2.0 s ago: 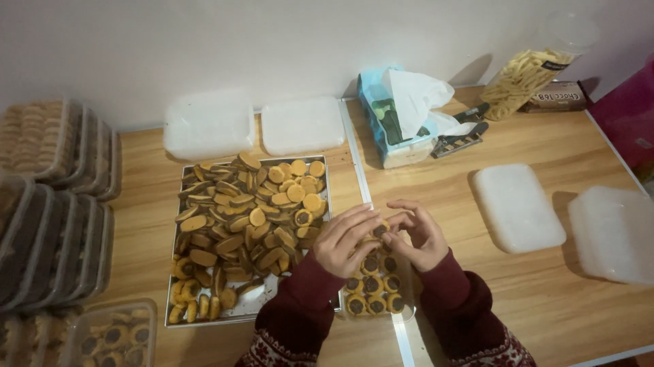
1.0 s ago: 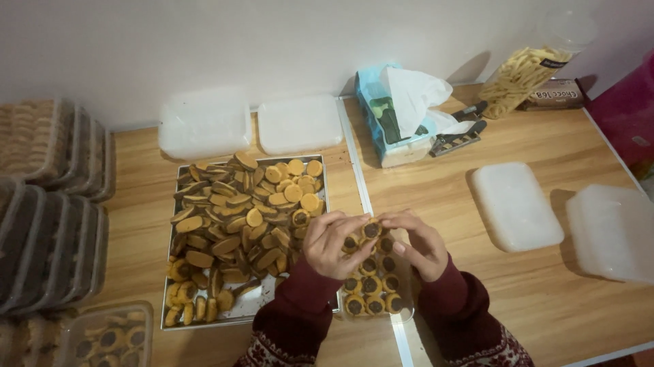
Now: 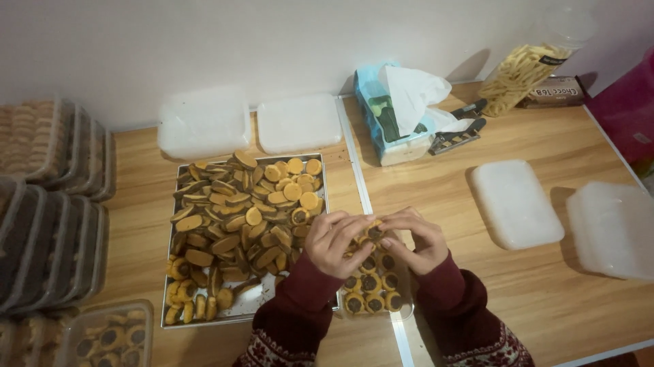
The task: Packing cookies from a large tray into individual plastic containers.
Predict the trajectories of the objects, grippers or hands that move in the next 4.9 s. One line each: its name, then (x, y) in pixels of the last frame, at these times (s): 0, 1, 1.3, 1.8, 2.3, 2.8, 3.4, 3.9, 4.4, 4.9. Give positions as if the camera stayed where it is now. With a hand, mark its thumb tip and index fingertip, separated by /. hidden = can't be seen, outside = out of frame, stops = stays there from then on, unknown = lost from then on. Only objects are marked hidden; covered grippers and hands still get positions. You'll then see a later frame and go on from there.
left hand: (374, 237)/(372, 219) (370, 231)/(368, 216) (373, 231)/(367, 215) (368, 227)/(363, 210) (366, 225)/(371, 218) (368, 226)/(369, 212) (371, 227)/(367, 214) (367, 224)/(364, 217) (364, 228)/(361, 219) (365, 232)/(363, 222)
right hand: (380, 241)/(378, 227) (380, 232)/(380, 215) (380, 230)/(380, 215) (377, 231)/(378, 216) (374, 235)/(375, 218) (377, 229)/(381, 214) (376, 231)/(378, 215) (374, 227)/(373, 214) (379, 227)/(371, 218) (372, 231)/(372, 222)

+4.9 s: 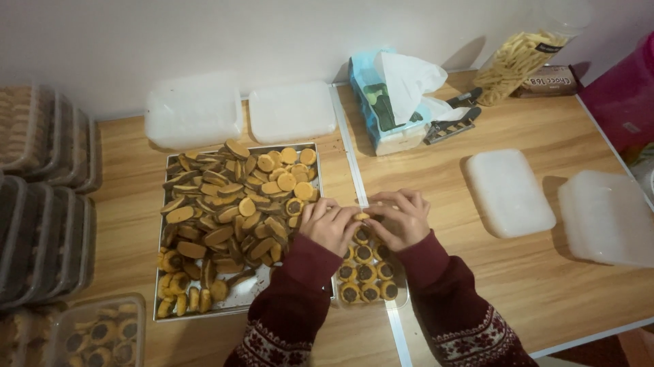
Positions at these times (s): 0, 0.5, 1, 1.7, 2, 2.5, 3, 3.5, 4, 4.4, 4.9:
left hand: (360, 223)/(358, 213) (358, 223)/(358, 216) (357, 220)/(359, 216) (355, 221)/(359, 216) (355, 222)/(358, 218) (354, 220)/(358, 217) (356, 221)/(355, 217) (354, 219)/(355, 214) (354, 218)/(356, 210) (304, 203)/(304, 185) (297, 215)/(287, 199)
right hand: (367, 222)/(367, 213) (366, 222)/(367, 215) (369, 221)/(368, 215) (372, 219)/(369, 216) (369, 222)/(367, 217) (373, 222)/(369, 216) (383, 212)/(374, 208) (389, 204)/(380, 195) (403, 195)/(394, 190) (408, 192)/(399, 188) (409, 193)/(399, 190)

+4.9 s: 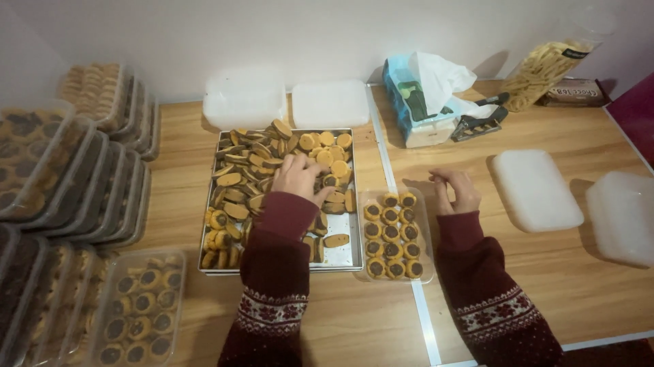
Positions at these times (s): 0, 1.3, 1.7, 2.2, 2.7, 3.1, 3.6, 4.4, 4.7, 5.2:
round chocolate-centred cookie: (329, 181) (403, 198) (399, 201) (402, 206) (400, 202) (401, 204) (402, 200) (385, 192) (380, 193) (378, 206)
left hand: (332, 192)/(324, 178) (394, 209)/(403, 190) (390, 218)/(391, 177) (404, 221)/(408, 190) (402, 215)/(408, 182) (409, 219)/(410, 191) (400, 213)/(403, 190) (384, 200)/(381, 186) (379, 201)/(378, 184) (381, 215)/(382, 203)
right hand: (440, 178)/(430, 174) (401, 210)/(404, 197) (403, 209)/(404, 199) (408, 209)/(405, 206) (409, 204)/(409, 200) (407, 207)/(407, 204) (407, 208)/(409, 200) (409, 196)/(406, 184) (416, 194)/(402, 179) (419, 199)/(407, 179)

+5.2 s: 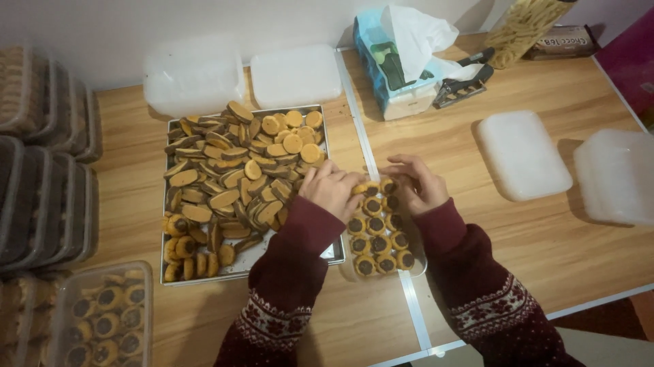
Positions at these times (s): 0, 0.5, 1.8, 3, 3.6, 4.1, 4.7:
left hand: (362, 199)/(362, 186) (354, 203)/(351, 197) (355, 191)/(358, 193) (202, 198)/(173, 158) (164, 221)/(146, 188) (268, 158)/(261, 129) (192, 211)/(184, 198)
right hand: (401, 178)/(388, 157) (395, 182)/(383, 166) (413, 167)/(399, 157) (434, 160)/(440, 143) stops

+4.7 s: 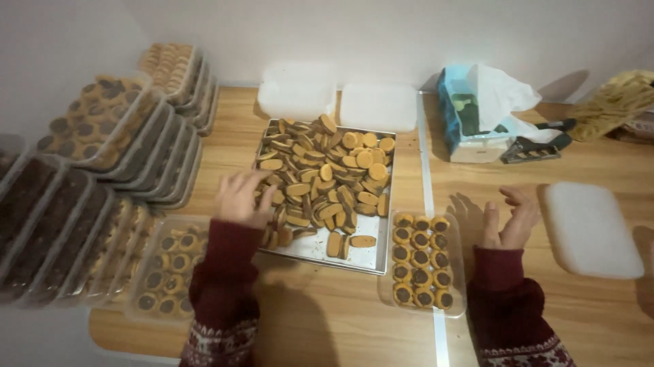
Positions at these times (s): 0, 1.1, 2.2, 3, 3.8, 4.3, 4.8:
round chocolate-centred cookie: hidden (247, 219) (354, 227) (417, 256) (420, 256) (419, 264) (406, 287)
left hand: (274, 188)/(271, 176) (264, 219)/(252, 209) (354, 234)/(349, 220) (404, 250)/(399, 227) (412, 271)/(406, 238) (407, 256)/(406, 244) (399, 248)/(403, 240)
right hand: (490, 202)/(505, 190) (495, 204)/(504, 192) (482, 204)/(490, 195) (413, 272)/(409, 247) (424, 262)/(417, 245) (423, 270)/(420, 258) (407, 293)/(411, 289)

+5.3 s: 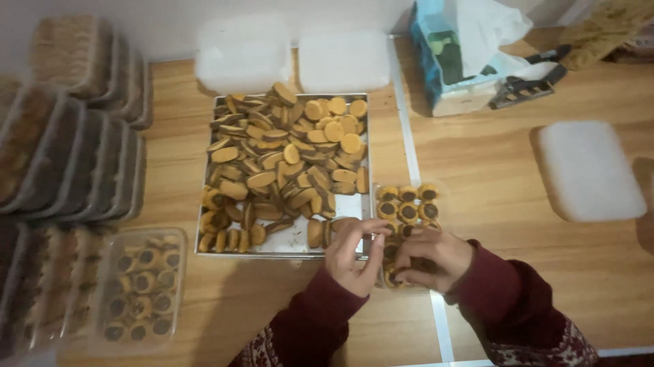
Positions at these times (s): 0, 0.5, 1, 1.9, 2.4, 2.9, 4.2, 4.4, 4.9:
round chocolate-centred cookie: (214, 199) (214, 199) hidden hidden (210, 212) (217, 206) (221, 195) (247, 188) (366, 235)
left hand: (379, 237)/(384, 227) (340, 223)/(347, 213) (233, 198)/(223, 193) (228, 211)/(212, 198) (230, 205)/(220, 211) (229, 205)/(213, 209) (235, 199)/(217, 202) (255, 193)/(246, 193) (363, 248)/(348, 218)
right hand: (395, 279)/(404, 275) (395, 274)/(399, 270) (398, 267)/(400, 268) (439, 199)/(431, 194) (443, 197)/(435, 195) (440, 191)/(431, 181) (467, 167)/(458, 165) (472, 165)/(460, 163) (434, 214)/(434, 207)

